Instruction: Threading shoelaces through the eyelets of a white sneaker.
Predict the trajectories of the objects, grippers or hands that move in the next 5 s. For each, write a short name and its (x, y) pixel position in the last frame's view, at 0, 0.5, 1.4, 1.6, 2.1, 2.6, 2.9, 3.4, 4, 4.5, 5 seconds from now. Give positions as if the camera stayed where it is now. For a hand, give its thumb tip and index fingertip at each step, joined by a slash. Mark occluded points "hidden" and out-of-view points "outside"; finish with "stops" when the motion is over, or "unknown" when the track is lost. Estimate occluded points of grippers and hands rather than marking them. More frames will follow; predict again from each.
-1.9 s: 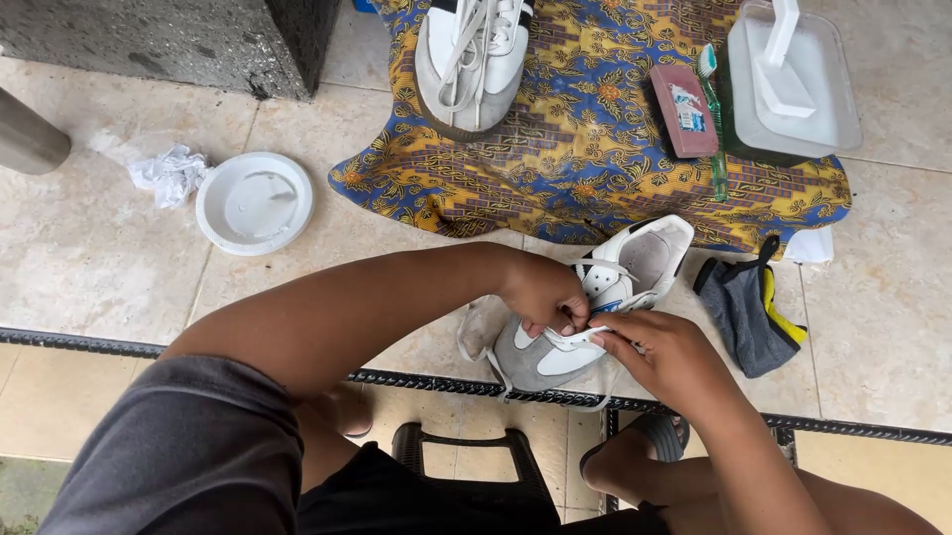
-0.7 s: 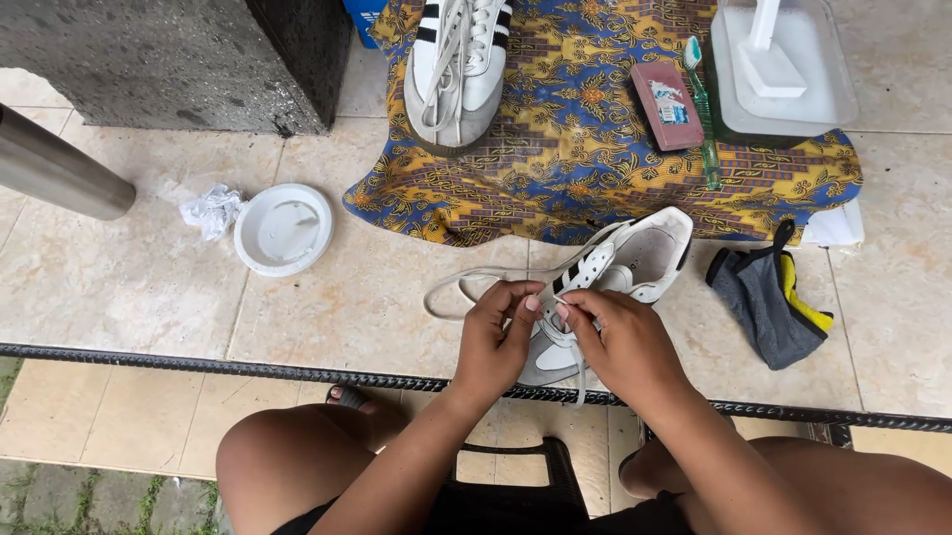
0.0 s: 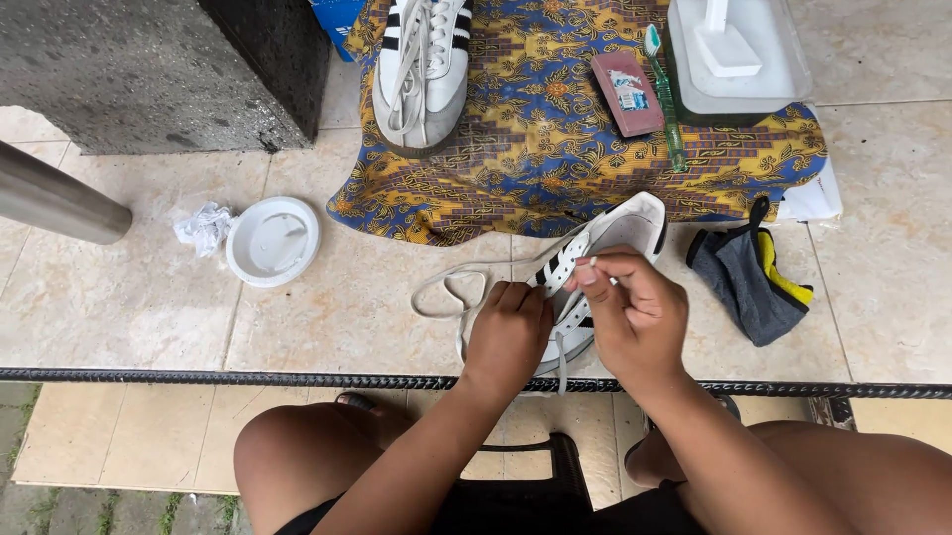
white sneaker with black stripes: (588, 267) (577, 274) (582, 270) (576, 271) (571, 270) (568, 272) (567, 270) (569, 270) (568, 271) (575, 272) (585, 273)
white shoelace: (562, 305) (536, 316) (538, 322) (534, 321) (530, 321) (527, 319) (526, 319) (526, 317) (525, 314) (532, 316) (534, 311)
left hand: (544, 302)/(542, 292) (522, 285)/(527, 286) (534, 320)/(526, 285) (528, 317)/(519, 293) (513, 313)/(517, 298) (506, 316)/(508, 297) (506, 315)/(508, 296) (504, 310)/(512, 296) (504, 311)/(513, 299) (515, 310)/(519, 295) (511, 308)/(521, 301)
right hand: (585, 267)/(578, 273) (554, 306)/(558, 320) (547, 305)/(537, 311) (546, 302)/(530, 306) (543, 306)/(526, 305) (543, 307)/(531, 309) (540, 303)/(524, 299) (544, 305)/(531, 302) (546, 299)/(534, 302) (546, 308)/(541, 310) (547, 305)/(546, 301)

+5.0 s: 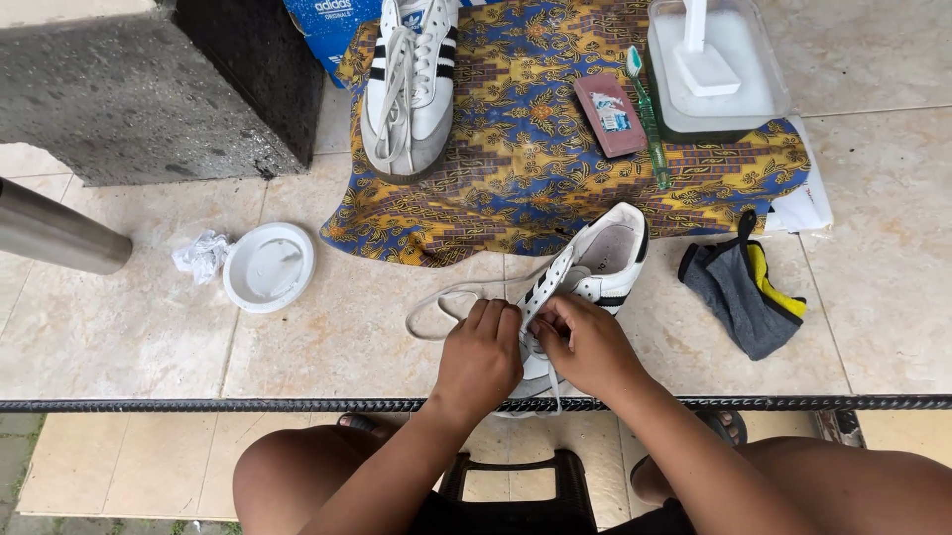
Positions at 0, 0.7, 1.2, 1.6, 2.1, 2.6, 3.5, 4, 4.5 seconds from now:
white sneaker with black stripes: (577, 291) (575, 296) (577, 296) (572, 302) (564, 303) (561, 307) (565, 309) (572, 301) (563, 301)
white shoelace: (527, 330) (530, 335) (522, 330) (454, 303) (532, 343) (532, 349) (531, 357) (534, 340) (494, 309)
left hand: (504, 328)/(513, 321) (517, 326)/(501, 284) (504, 313)/(510, 318) (270, 261)/(287, 260) (508, 331)/(512, 320) (483, 313)/(463, 338) (500, 342)/(483, 288) (514, 323)/(511, 326) (403, 256)/(399, 261)
right hand: (539, 324)/(538, 320) (562, 327)/(539, 308) (542, 359)/(541, 329) (553, 369)/(546, 334) (567, 370)/(575, 370) (719, 296)/(708, 307) (562, 349)/(569, 317) (542, 307)/(566, 291) (560, 314)/(576, 310)

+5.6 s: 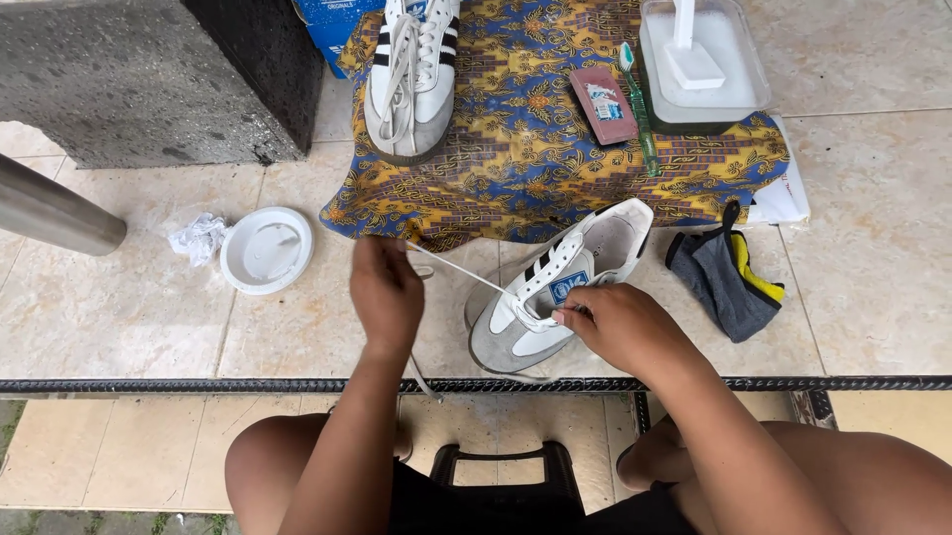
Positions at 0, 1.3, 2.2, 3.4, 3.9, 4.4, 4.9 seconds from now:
white shoelace: (498, 294) (541, 336) (563, 335) (537, 334) (558, 342) (530, 326) (534, 347)
left hand: (393, 247)/(397, 249) (552, 358)/(503, 304) (476, 287)/(472, 252) (543, 359)/(519, 287) (549, 358)/(515, 289) (484, 312)/(477, 319) (501, 259)/(469, 305)
right hand: (567, 313)/(569, 320) (594, 377)/(603, 400) (750, 343)/(680, 301) (552, 344)/(551, 358) (607, 373)/(625, 393) (590, 314)/(574, 331) (638, 313)/(613, 306)

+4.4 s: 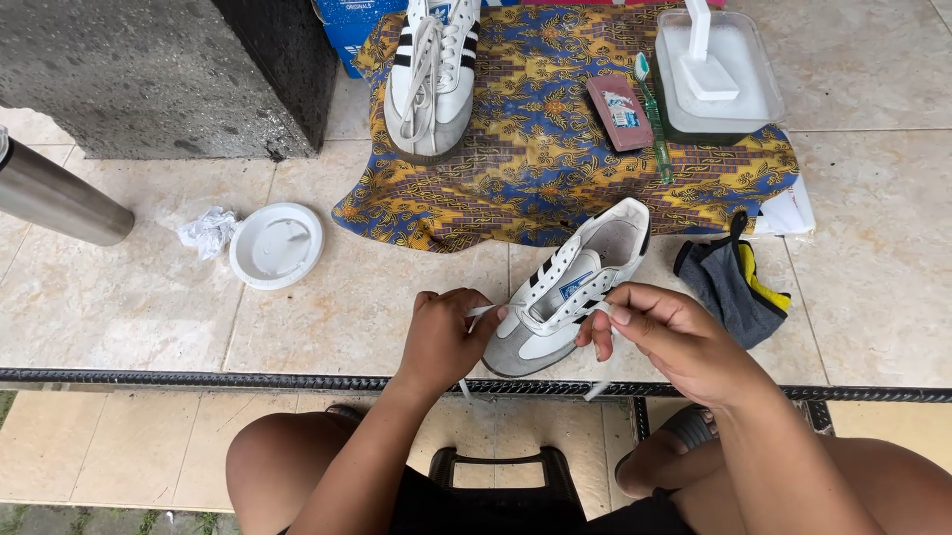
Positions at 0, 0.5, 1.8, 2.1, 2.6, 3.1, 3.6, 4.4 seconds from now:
white shoelace: (547, 324) (568, 339) (651, 382) (631, 376) (578, 314) (556, 327) (577, 348) (585, 344)
left hand: (499, 310)/(492, 317) (537, 252)/(503, 296) (560, 344)/(548, 286) (559, 347)/(536, 273) (545, 315)/(565, 288) (525, 341)/(543, 290) (537, 387)/(550, 372) (506, 365)/(500, 387)
right hand: (611, 312)/(594, 329) (673, 307)/(646, 301) (950, 473)/(948, 481) (730, 354)/(736, 399) (610, 298)/(597, 276) (589, 328)/(589, 299) (649, 292)/(673, 285) (681, 301)/(668, 319)

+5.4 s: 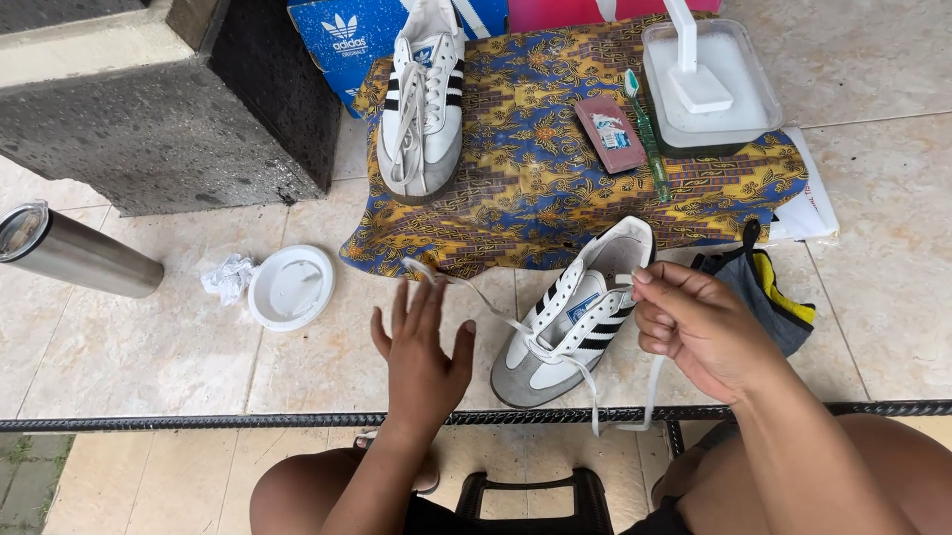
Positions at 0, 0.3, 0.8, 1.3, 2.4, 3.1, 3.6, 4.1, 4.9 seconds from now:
white sneaker with black stripes: (574, 314) (574, 314) (580, 304) (586, 304) (583, 304) (584, 303) (586, 303) (589, 302) (595, 306)
white shoelace: (562, 354) (552, 347) (530, 342) (531, 324) (533, 338) (538, 332) (538, 335) (544, 332) (555, 336)
left hand: (465, 326)/(436, 287) (516, 322)/(512, 314) (513, 328)/(516, 305) (523, 316)/(526, 306) (516, 319)/(526, 318) (530, 318)/(535, 320) (539, 328)/(533, 297) (539, 326)/(545, 317) (543, 334)/(540, 314)
right hand: (635, 280)/(637, 297) (581, 309)/(572, 312) (556, 341)/(553, 346) (569, 330)/(565, 314) (554, 332)/(560, 311) (553, 326)/(547, 311) (554, 329)/(545, 327) (557, 329)/(550, 328) (573, 336)/(575, 317)

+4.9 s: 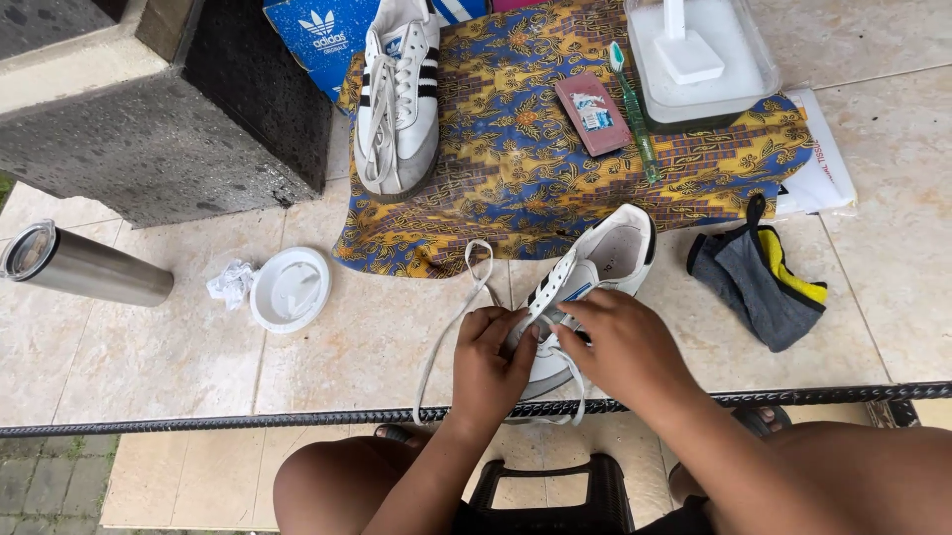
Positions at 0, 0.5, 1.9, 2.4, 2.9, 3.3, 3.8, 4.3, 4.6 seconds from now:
white shoelace: (541, 330) (559, 320) (546, 325) (581, 325) (533, 336) (564, 327) (542, 327) stops
left hand: (529, 328)/(525, 308) (522, 326)/(521, 312) (525, 329)/(522, 317) (520, 330)/(523, 313) (507, 348)/(516, 312) (503, 338)/(515, 316) (502, 330)/(511, 325) (515, 333)/(512, 329) (515, 333)/(505, 343)
right hand: (560, 329)/(563, 309) (660, 325)/(658, 323) (553, 329)/(550, 313) (686, 339)/(703, 352) (550, 319)/(552, 323) (660, 336)/(673, 354) (569, 341)/(587, 326) (568, 333)/(575, 333) (583, 337)/(586, 340)

